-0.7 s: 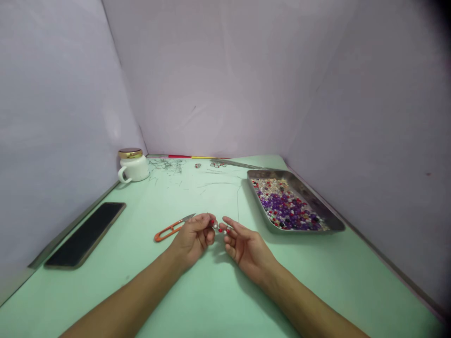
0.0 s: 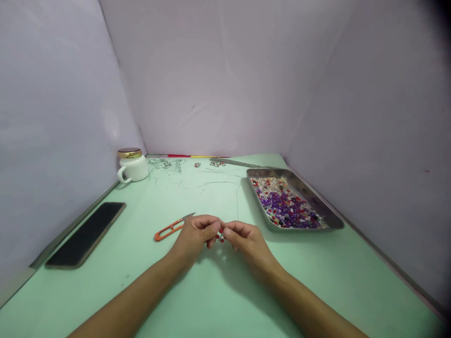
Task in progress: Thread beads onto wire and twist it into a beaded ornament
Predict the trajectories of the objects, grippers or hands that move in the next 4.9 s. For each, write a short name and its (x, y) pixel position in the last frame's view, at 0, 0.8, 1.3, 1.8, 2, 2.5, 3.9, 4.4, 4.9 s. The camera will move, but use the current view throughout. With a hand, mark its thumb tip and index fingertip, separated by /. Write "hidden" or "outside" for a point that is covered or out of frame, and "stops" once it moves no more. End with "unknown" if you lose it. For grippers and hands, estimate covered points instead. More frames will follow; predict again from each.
wire with red and white beads: (221, 235) (223, 234) (222, 229) (224, 220) (226, 220) (230, 226) (228, 230) (230, 233) (220, 214)
left hand: (222, 223)/(225, 229) (222, 232)/(223, 238) (225, 228)/(223, 231) (221, 226)/(221, 232) (222, 226)/(222, 231) (229, 237)/(230, 237) (226, 237)/(228, 237) (227, 239)/(230, 242) (219, 223)/(220, 226)
right hand: (223, 229)/(219, 232) (225, 230)/(222, 232) (225, 233)/(218, 222) (238, 221)/(238, 200) (236, 216)/(233, 210) (230, 223)/(231, 210) (232, 218)/(233, 214) (232, 222)/(234, 221) (237, 215)/(236, 214)

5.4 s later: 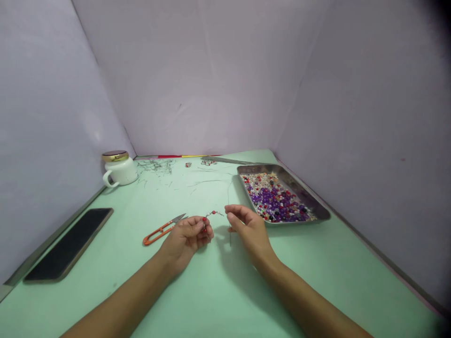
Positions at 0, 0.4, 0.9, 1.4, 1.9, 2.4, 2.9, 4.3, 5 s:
wire with red and white beads: (209, 215) (207, 220) (211, 222) (215, 228) (215, 232) (213, 230) (211, 227) (213, 232) (212, 227)
left hand: (205, 223)/(207, 226) (204, 224)/(209, 224) (207, 224)/(214, 226) (218, 237)/(221, 243) (212, 236)/(216, 238) (210, 234)/(213, 228) (211, 227)/(213, 235) (211, 232)/(215, 238) (204, 221)/(204, 225)
right hand: (227, 213)/(225, 209) (224, 215)/(218, 209) (221, 218)/(218, 211) (218, 226)/(212, 221) (218, 221)/(214, 223) (215, 225)/(216, 227) (212, 230)/(210, 224) (212, 231)/(215, 232) (222, 217)/(222, 219)

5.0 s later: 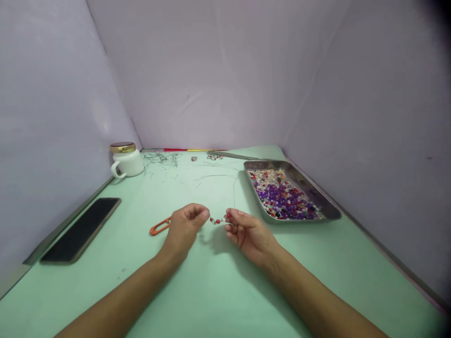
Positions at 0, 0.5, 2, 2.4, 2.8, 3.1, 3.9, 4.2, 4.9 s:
wire with red and white beads: (218, 221) (220, 215) (217, 222) (217, 223) (216, 222) (218, 226) (217, 233) stops
left hand: (211, 214)/(210, 218) (209, 213)/(213, 216) (213, 220)/(213, 217) (207, 213)/(210, 213) (205, 211)/(210, 210) (207, 213)/(211, 214) (214, 222)/(209, 228) (215, 222)/(213, 228) (219, 226)/(216, 232)
right hand: (229, 211)/(228, 213) (231, 213)/(229, 212) (225, 217)/(224, 219) (225, 216)/(223, 218) (228, 216)/(226, 213) (232, 215)/(228, 218) (225, 221)/(224, 229) (222, 225)/(222, 232) (221, 225)/(221, 234)

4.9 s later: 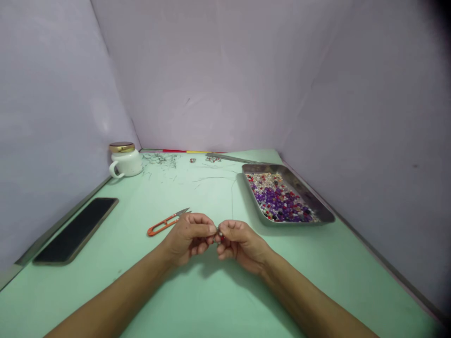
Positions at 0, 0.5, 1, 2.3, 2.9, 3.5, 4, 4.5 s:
left hand: (217, 227)/(214, 233) (216, 224)/(219, 222) (219, 224)/(219, 223) (218, 228)/(217, 229) (215, 236)/(213, 236) (216, 239)/(213, 241) (214, 225)/(211, 226) (211, 235)/(212, 233)
right hand: (220, 226)/(219, 235) (223, 221)/(223, 228) (225, 220)/(224, 228) (217, 225)/(220, 231) (218, 235)/(222, 241) (216, 236)/(221, 241) (217, 227)/(217, 227) (213, 240)/(215, 242)

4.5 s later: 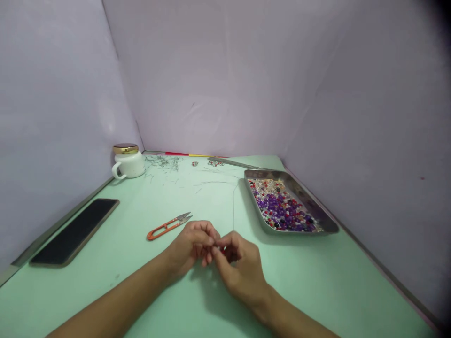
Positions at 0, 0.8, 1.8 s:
wire with red and white beads: (214, 247) (209, 275) (216, 240)
left hand: (213, 242)/(214, 239) (205, 263)/(204, 261) (216, 234)/(214, 232)
right hand: (215, 247)/(216, 249) (209, 275)/(200, 276) (216, 233)/(218, 236)

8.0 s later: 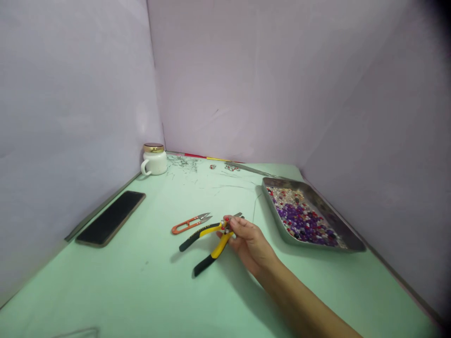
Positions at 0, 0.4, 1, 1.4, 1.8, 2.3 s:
wire with red and white beads: (228, 228) (221, 224) (246, 208) (253, 220) stops
yellow and black pliers: (215, 240) (209, 236) (227, 237) (218, 219) (225, 227) (227, 226)
right hand: (232, 219)/(229, 220) (224, 216)/(221, 217) (252, 206)/(253, 210) (255, 216)/(252, 218) stops

